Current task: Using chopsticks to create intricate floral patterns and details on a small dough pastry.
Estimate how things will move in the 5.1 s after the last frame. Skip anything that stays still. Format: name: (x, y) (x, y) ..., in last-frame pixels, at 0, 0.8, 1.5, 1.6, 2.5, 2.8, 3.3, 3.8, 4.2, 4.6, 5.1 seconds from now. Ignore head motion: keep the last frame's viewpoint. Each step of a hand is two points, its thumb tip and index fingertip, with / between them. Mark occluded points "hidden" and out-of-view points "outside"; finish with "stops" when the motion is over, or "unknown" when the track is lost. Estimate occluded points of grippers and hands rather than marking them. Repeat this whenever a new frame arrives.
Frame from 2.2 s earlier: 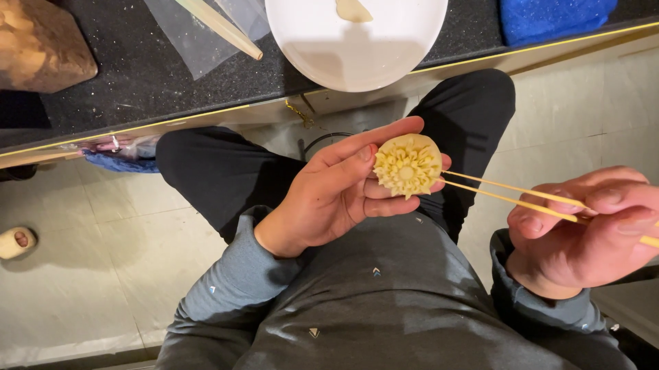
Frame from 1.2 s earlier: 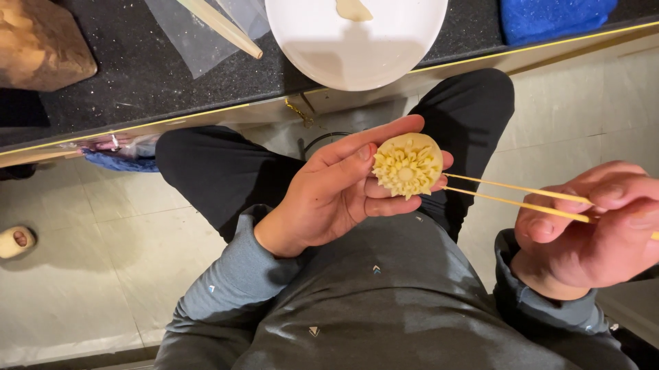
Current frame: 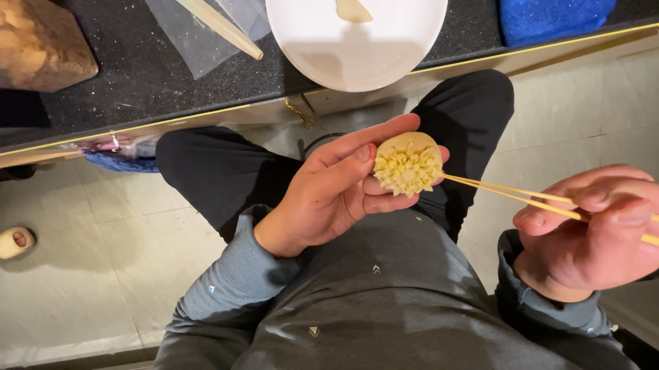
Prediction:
yellow flower-shaped dough pastry: (409, 163) (386, 133) (380, 125) (382, 130) (372, 137) (368, 138) (387, 163) (403, 180) (408, 190) (408, 192) (403, 180)
pair of wooden chopsticks: (558, 205) (583, 71) (555, 85) (544, 37) outside (413, 6) (404, 19) stops
left hand: (372, 152)/(415, 119) (356, 133)/(377, 98) (346, 130)/(373, 90) (349, 131)/(379, 92) (339, 139)/(374, 98) (336, 141)/(370, 100) (353, 166)/(384, 122) (372, 182)/(401, 139) (377, 185)/(409, 148) (376, 186)/(411, 153) (372, 186)/(404, 141)
right hand: (626, 192)/(592, 210) (591, 48)/(583, 51) (540, 65)/(547, 54) (523, 20)/(532, 4) outside (422, 15)/outside (417, 211)/(399, 127) (437, 207)/(412, 143) (433, 219)/(399, 159) (441, 216)/(405, 170) (456, 222)/(429, 160)

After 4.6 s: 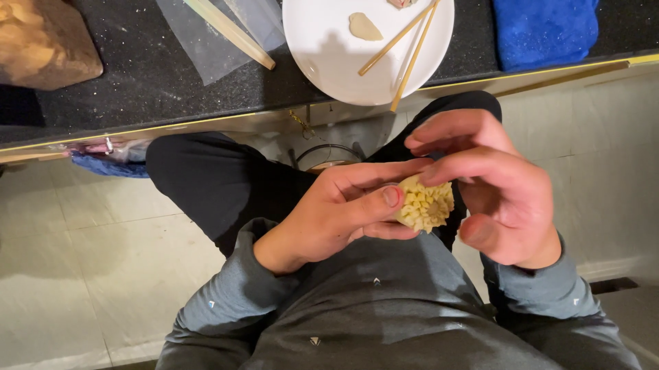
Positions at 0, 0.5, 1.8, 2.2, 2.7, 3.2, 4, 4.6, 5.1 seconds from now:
yellow flower-shaped dough pastry: (425, 202) (422, 190) (414, 176) (413, 175) (402, 165) (409, 173) (413, 180) (406, 179) (404, 180)
left hand: (398, 196)/(425, 165) (395, 196)/(420, 154) (385, 185)/(411, 141) (383, 184)/(408, 141) (382, 185)/(406, 126) (389, 199)/(410, 129) (406, 210)/(410, 127) (412, 210)/(414, 143) (412, 206)/(417, 136)
right hand: (470, 225)/(427, 181) (480, 231)/(448, 173) (472, 223)/(457, 168) (469, 216)/(455, 165) (452, 219)/(464, 158) (452, 236)/(450, 169) (460, 228)/(459, 155) (464, 221)/(450, 154) (449, 229)/(438, 158)

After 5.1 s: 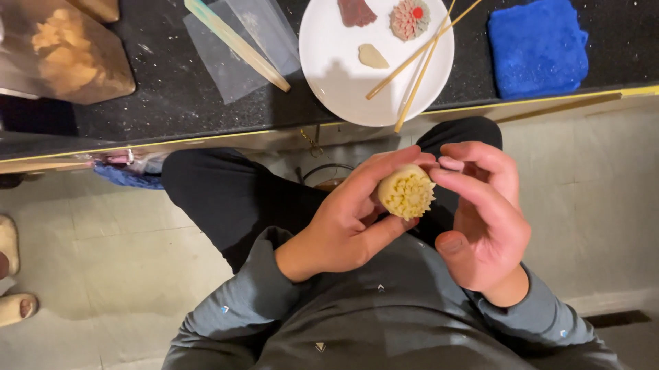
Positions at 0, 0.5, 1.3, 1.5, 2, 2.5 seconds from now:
yellow flower-shaped dough pastry: (406, 192) (397, 198) (366, 169) (370, 167) (366, 150) (353, 80)
left hand: (413, 216)/(418, 152) (409, 221)/(408, 165) (385, 190)/(372, 138) (392, 182)/(373, 128) (390, 164)/(372, 116) (371, 93)/(348, 59)
right hand: (447, 237)/(438, 173) (440, 239)/(432, 175) (415, 208)/(418, 153) (403, 218)/(411, 158) (395, 189)/(403, 134) (470, 122)/(463, 133)

